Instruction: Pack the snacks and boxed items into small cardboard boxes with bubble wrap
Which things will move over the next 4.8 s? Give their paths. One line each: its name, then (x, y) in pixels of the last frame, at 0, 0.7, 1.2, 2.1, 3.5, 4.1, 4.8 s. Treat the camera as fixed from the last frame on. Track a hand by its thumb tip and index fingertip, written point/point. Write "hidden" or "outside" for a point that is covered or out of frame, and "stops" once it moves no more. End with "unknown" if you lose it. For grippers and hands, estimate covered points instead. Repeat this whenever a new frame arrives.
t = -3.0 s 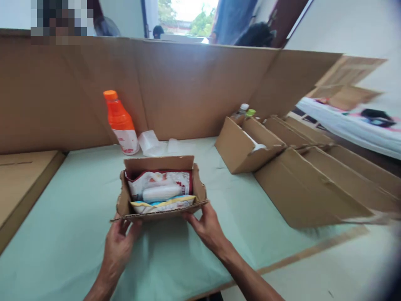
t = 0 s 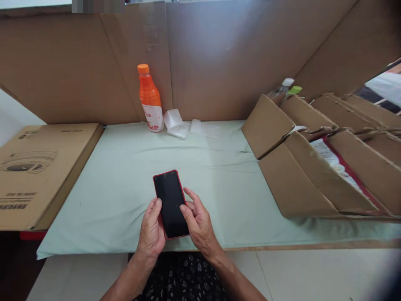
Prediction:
smartphone in red case: (171, 204) (166, 213) (154, 215) (142, 223) (152, 224) stops
left hand: (161, 197)/(161, 197) (148, 205)/(155, 204) (133, 208)/(141, 212) (118, 218)/(130, 219) (135, 216)/(141, 216) stops
right hand: (183, 204)/(181, 189) (184, 220)/(180, 203) (177, 235)/(170, 220) (166, 244)/(159, 227) (169, 242)/(170, 211) (170, 246)/(172, 209) (170, 244)/(168, 211)

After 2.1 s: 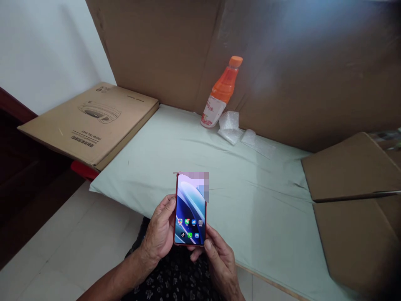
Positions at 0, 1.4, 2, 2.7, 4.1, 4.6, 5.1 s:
smartphone in red case: (190, 210) (202, 215) (205, 216) (202, 215) hidden hidden hidden
left hand: (177, 196)/(181, 201) (192, 200)/(194, 203) (194, 200)/(195, 204) (191, 199)/(192, 204) unknown
right hand: (207, 240)/(200, 221) (217, 242)/(218, 211) (223, 247)/(224, 211) (222, 244)/(219, 211) (213, 204)/(210, 194) outside outside

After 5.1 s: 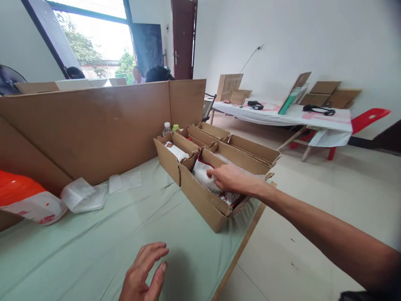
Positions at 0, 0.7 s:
bundle of rolled bubble wrap: (207, 176) (156, 218)
left hand: (167, 254)/(169, 242) (155, 217)/(154, 210)
right hand: (219, 179)/(211, 178) (188, 155)/(185, 155)

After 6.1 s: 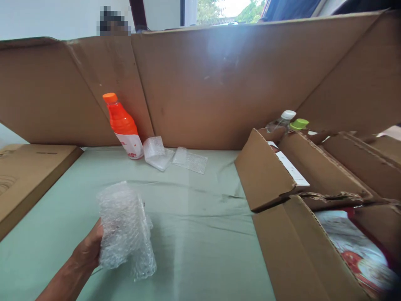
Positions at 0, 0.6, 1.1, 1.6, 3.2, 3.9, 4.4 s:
small cardboard box with snack bags: (326, 251) (326, 251) (326, 251) (326, 251) (107, 252) (123, 188) (102, 197)
bundle of rolled bubble wrap: (124, 227) (110, 231) (156, 150) (166, 158) (161, 148) stops
long bubble wrap strip: (190, 160) (190, 160) (177, 148) (186, 150) (154, 162) (174, 152) (166, 185)
left hand: (114, 228)/(112, 223) (101, 227)/(112, 219) (161, 159)/(152, 139) (163, 165)/(164, 151) (77, 290)/(85, 249) (108, 213)/(108, 201) (92, 279)/(96, 255)

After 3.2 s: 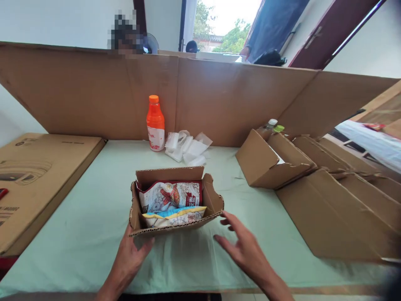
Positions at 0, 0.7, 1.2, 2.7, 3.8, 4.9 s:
small cardboard box with snack bags: (174, 205) (170, 168) (177, 166) stops
long bubble wrap strip: (198, 148) (206, 143) (235, 151) (177, 220) (176, 223) (179, 293)
left hand: (151, 233)/(141, 214) (154, 188)/(145, 183) (161, 225)/(160, 212) (152, 230)/(155, 209) (158, 232)/(163, 215) (151, 251)/(171, 232)
right hand: (221, 234)/(220, 213) (210, 164)/(203, 155) (252, 157)/(240, 150) (205, 227)/(200, 214) (202, 227)/(199, 213) outside

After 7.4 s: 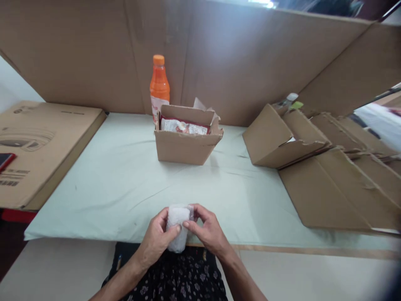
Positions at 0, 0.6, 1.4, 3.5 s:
small cardboard box with snack bags: (186, 136) (186, 136) (190, 132) (64, 99)
long bubble wrap strip: (179, 226) (201, 176) hidden hidden
left hand: (181, 223)/(181, 211) (177, 189)/(183, 174) (167, 138)/(175, 126) (82, 122)/(58, 115)
right hand: (185, 218)/(185, 209) (214, 176)/(211, 169) unknown

